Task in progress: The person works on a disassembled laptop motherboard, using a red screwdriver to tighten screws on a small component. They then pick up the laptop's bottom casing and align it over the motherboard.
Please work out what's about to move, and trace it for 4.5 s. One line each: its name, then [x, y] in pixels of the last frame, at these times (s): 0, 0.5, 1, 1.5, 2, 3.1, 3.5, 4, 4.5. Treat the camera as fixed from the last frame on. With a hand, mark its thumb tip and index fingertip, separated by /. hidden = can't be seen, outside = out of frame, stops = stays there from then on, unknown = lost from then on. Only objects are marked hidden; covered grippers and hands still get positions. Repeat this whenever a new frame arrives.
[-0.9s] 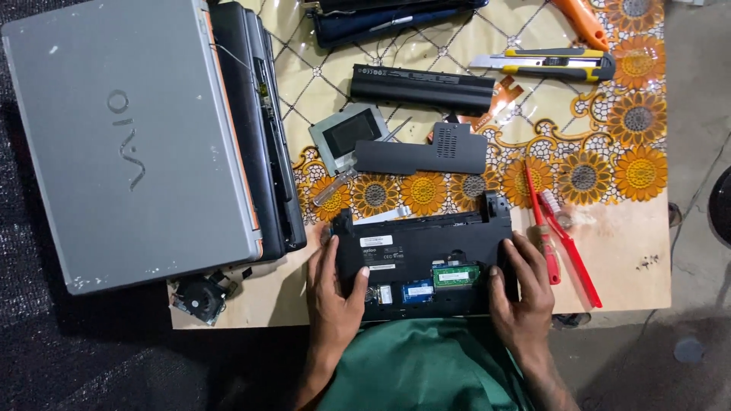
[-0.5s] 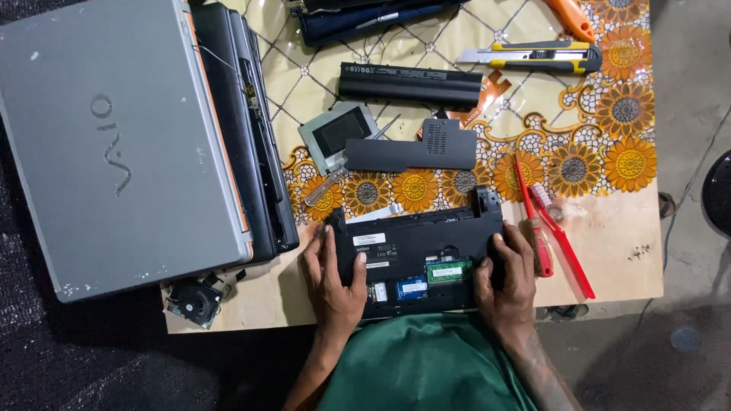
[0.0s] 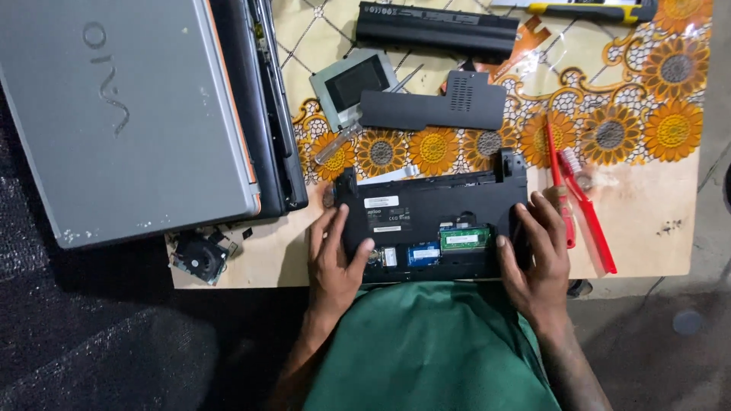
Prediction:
left hand: [371, 241]/[343, 205] [379, 283]/[357, 247] [378, 286]/[354, 246] [374, 279]/[350, 241] [375, 276]/[346, 244] [378, 279]/[355, 240] stops
right hand: [502, 236]/[519, 204] [498, 276]/[531, 236] [513, 268]/[533, 231] [504, 266]/[527, 231] [503, 266]/[529, 234] [509, 266]/[525, 236] [514, 270]/[532, 243] stops

